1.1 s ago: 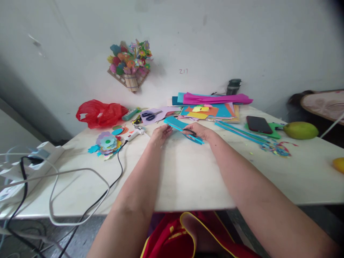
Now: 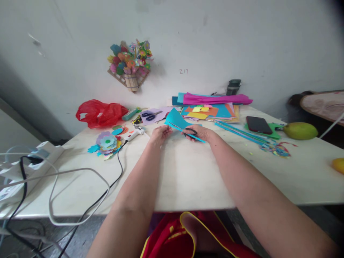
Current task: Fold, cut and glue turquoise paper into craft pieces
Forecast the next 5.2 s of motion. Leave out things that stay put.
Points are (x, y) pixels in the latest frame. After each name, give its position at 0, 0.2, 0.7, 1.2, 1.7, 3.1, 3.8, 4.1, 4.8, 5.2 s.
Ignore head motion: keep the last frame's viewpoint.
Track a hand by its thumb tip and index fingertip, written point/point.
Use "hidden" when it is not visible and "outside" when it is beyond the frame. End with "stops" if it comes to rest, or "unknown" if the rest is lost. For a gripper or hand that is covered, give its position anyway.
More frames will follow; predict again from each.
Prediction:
turquoise paper sheet: (178, 120) (179, 123) (182, 126) (183, 126) (182, 126) (184, 126) stops
narrow turquoise paper strip: (187, 133) (187, 134) (189, 137) (189, 138) (189, 137) (188, 141) stops

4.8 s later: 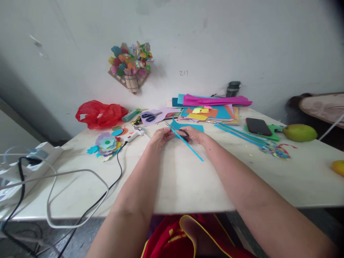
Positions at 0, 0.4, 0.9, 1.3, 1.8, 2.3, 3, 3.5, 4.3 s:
narrow turquoise paper strip: (187, 143) (188, 144) (187, 144) (188, 143) (180, 138) (174, 136) (174, 140) (182, 136) (180, 133)
black-handled scissors: (181, 133) (181, 133) (180, 133) (180, 133) (186, 128) (190, 124) (206, 129) (210, 128) (210, 128)
left hand: (171, 129)/(170, 129) (170, 130)/(169, 129) (171, 130)/(170, 130) (169, 129)/(169, 129) (164, 126)/(165, 126) (158, 123)/(158, 123) (162, 119)/(161, 119) (165, 120)/(164, 121) (159, 122)/(160, 124)
right hand: (175, 133)/(181, 136) (175, 134)/(181, 136) (175, 134)/(181, 136) (175, 134)/(179, 136) (184, 122)/(178, 127) (184, 119)/(185, 123) (207, 129)/(210, 125) (173, 130)/(178, 134) (179, 135)/(182, 137)

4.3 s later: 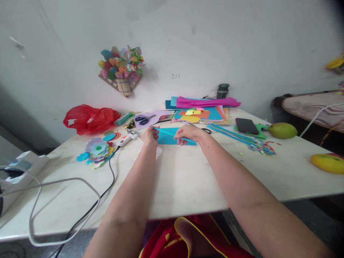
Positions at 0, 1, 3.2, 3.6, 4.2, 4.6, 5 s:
narrow turquoise paper strip: (173, 135) (168, 128) hidden hidden hidden hidden hidden
left hand: (153, 125)/(154, 127) (168, 127)/(167, 129) (175, 130)/(173, 133) (172, 132)/(171, 132) (173, 138)/(170, 134) (172, 138)/(170, 134) (170, 137)/(166, 134)
right hand: (173, 138)/(176, 139) (179, 137)/(183, 137) (225, 124)/(225, 125) (194, 127)/(196, 130) (186, 141)/(186, 142) (186, 143)/(187, 143) (187, 140)/(186, 143)

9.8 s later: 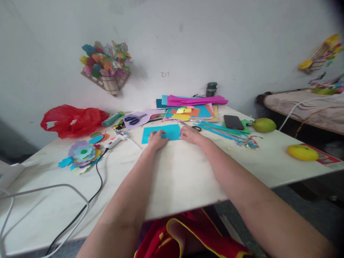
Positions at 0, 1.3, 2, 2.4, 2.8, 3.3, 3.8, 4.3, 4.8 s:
left hand: (168, 139)/(165, 134) (171, 142)/(178, 141) (162, 145)/(166, 141) (160, 142)/(164, 138) (155, 142)/(156, 138) (156, 142)/(157, 139) (158, 142)/(157, 140) stops
right hand: (179, 138)/(181, 138) (180, 138)/(180, 126) (182, 137)/(181, 126) (165, 137)/(160, 134) (168, 139)/(162, 135) (167, 141)/(166, 140) stops

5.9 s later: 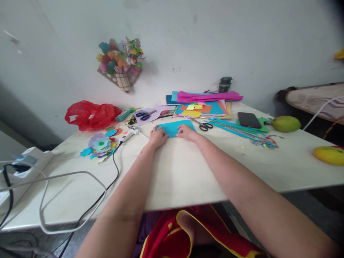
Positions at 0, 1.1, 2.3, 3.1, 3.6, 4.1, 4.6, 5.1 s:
left hand: (168, 136)/(166, 138) (175, 135)/(169, 126) (162, 136)/(158, 139) (158, 134)/(153, 131) (161, 137)/(154, 129) (159, 134)/(154, 127) (165, 136)/(158, 128) (152, 136)/(149, 129)
right hand: (176, 136)/(178, 136) (177, 137)/(173, 130) (172, 135)/(169, 131) unknown

